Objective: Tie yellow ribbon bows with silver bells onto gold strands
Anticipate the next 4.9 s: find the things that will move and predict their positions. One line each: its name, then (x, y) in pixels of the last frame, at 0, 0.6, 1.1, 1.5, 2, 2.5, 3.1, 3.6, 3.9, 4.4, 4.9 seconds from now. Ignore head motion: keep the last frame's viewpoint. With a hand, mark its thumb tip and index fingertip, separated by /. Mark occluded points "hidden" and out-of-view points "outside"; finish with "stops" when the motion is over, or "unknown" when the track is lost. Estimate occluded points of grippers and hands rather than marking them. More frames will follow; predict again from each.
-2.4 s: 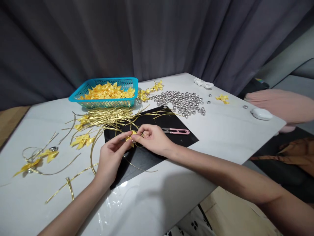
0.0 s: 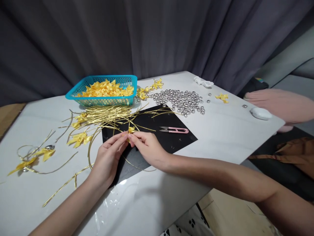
yellow ribbon bow with bell and gold strand: (131, 132) (132, 133) (131, 134) (131, 134) (131, 136) (125, 134) (128, 136) (128, 136) (134, 138) (142, 143) (145, 147)
left hand: (129, 135)/(128, 135) (129, 134)/(129, 133) (127, 140)/(129, 132) (128, 136)/(130, 134) (131, 137)/(130, 137) (125, 132)/(122, 135) (128, 133)/(125, 136) (130, 134)/(126, 136) (135, 138)/(133, 140) (142, 145)/(143, 147) (145, 146)/(147, 149)
right hand: (128, 135)/(135, 147) (129, 136)/(134, 148) (130, 135)/(134, 147) (130, 138)/(135, 148) (131, 142)/(135, 149) (136, 139)/(135, 140) (136, 140)/(140, 144) (146, 138)/(145, 142) (147, 139)/(147, 143) (148, 139)/(150, 142) (141, 136)/(143, 137)

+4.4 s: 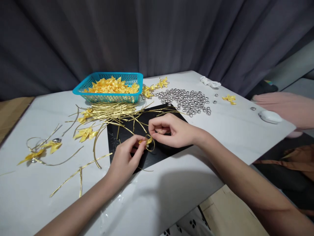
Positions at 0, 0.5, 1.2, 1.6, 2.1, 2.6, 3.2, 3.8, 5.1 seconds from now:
yellow ribbon bow with bell and gold strand: (147, 141) (150, 145) (145, 138) (140, 136) (139, 135) (139, 136) (144, 142) (142, 138) (137, 135)
left hand: (147, 142)/(148, 144) (150, 144)/(151, 147) (147, 138)/(145, 138) (143, 136)/(141, 134) (142, 135)/(139, 132) (143, 136)/(140, 134) (150, 143)/(148, 143) (146, 139)/(144, 138) (140, 135)/(138, 133)
right hand: (154, 137)/(156, 140) (146, 134)/(148, 135) (146, 130)/(148, 132) (145, 130)/(145, 133) (146, 139)/(145, 142) (149, 141)/(149, 144) (143, 136)/(144, 139) (144, 129)/(146, 131) (145, 142)/(145, 147)

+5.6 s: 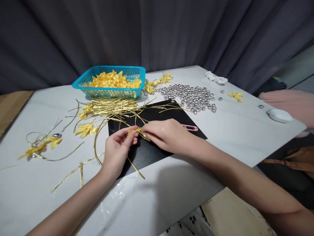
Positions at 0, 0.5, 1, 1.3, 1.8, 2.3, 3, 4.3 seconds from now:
left hand: (140, 130)/(137, 127) (137, 129)/(135, 125) (138, 129)/(135, 127) (138, 130)/(135, 127) (140, 132)/(137, 129) (139, 131)/(138, 130) (141, 132)/(140, 132) (144, 132)/(143, 132)
right hand: (145, 134)/(144, 136) (140, 138)/(136, 139) (141, 138)/(139, 140) (141, 126)/(143, 125) (136, 130)/(138, 129) (138, 126)/(140, 128) (141, 118)/(143, 121) (158, 98)/(161, 103)

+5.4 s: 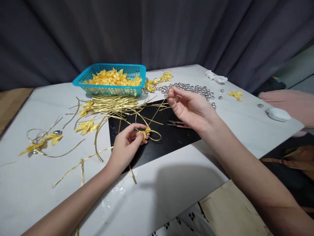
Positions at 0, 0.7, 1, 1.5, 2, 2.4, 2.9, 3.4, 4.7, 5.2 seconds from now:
yellow ribbon bow with bell and gold strand: (145, 132) (145, 133) (145, 134) (146, 134) (145, 130) (145, 128) (145, 132) (150, 137) (140, 139) (140, 138)
left hand: (147, 134)/(147, 129) (146, 135)/(147, 130) (146, 135)/(148, 132) (146, 135)/(149, 133) (148, 129)/(146, 130) (147, 129)/(145, 128) (147, 133)/(146, 132) (150, 134)/(148, 137) (144, 141)/(151, 131) (149, 138)/(152, 129)
right hand: (172, 89)/(175, 89) (169, 102)/(168, 98) (173, 99)/(173, 93) (176, 99)/(177, 92) (160, 104)/(164, 108) (160, 103)/(157, 103) (171, 87)/(171, 90) (169, 84)/(170, 89) (171, 112)/(171, 108) (187, 129)/(183, 127)

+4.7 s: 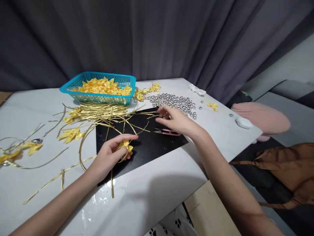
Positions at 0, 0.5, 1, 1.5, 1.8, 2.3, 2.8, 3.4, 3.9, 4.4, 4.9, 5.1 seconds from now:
pink thread snips: (167, 132) (168, 134) (167, 136) (146, 149) (145, 149) (144, 149) (144, 149) (144, 149) (144, 149) (144, 148) (144, 148) (152, 144)
right hand: (157, 120)/(157, 116) (171, 135)/(168, 134) (173, 137)/(168, 138) (148, 151)/(159, 157) (145, 151)/(157, 156) (144, 151)/(156, 156) (144, 152)/(155, 156) (144, 151)/(154, 156) (143, 152)/(154, 156) (143, 151)/(156, 153) (143, 149)/(154, 154) (149, 147)/(159, 152)

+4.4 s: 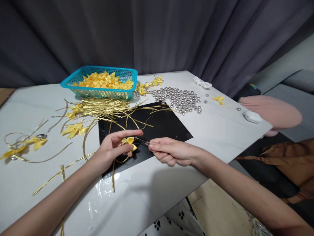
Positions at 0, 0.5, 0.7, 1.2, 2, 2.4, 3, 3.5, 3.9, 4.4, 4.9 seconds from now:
yellow ribbon bow with bell and gold strand: (129, 143) (129, 144) (128, 142) (129, 140) (135, 135) (134, 132) (127, 129) (127, 130) (125, 130) (128, 132) (128, 133)
pink thread snips: (148, 143) (147, 143) (156, 139) hidden hidden hidden (167, 127) stops
left hand: (137, 145)/(141, 133) (137, 146)/(141, 133) (137, 143)/(139, 127) (135, 140)/(116, 110) (136, 133)/(136, 139) (134, 132)/(134, 133) (123, 128)/(117, 124) (123, 130)/(127, 135) (128, 133)/(131, 133) (134, 134)/(133, 131) (134, 133)/(133, 128)
right hand: (147, 146)/(159, 148) (146, 144)/(157, 149) (153, 142)/(163, 147) (141, 132)/(136, 131) (137, 130)/(138, 133) (145, 122)/(147, 126) (156, 114)/(160, 119) (173, 116)/(172, 116) (181, 128)/(176, 128) (131, 127)/(130, 128) (133, 130)/(133, 131)

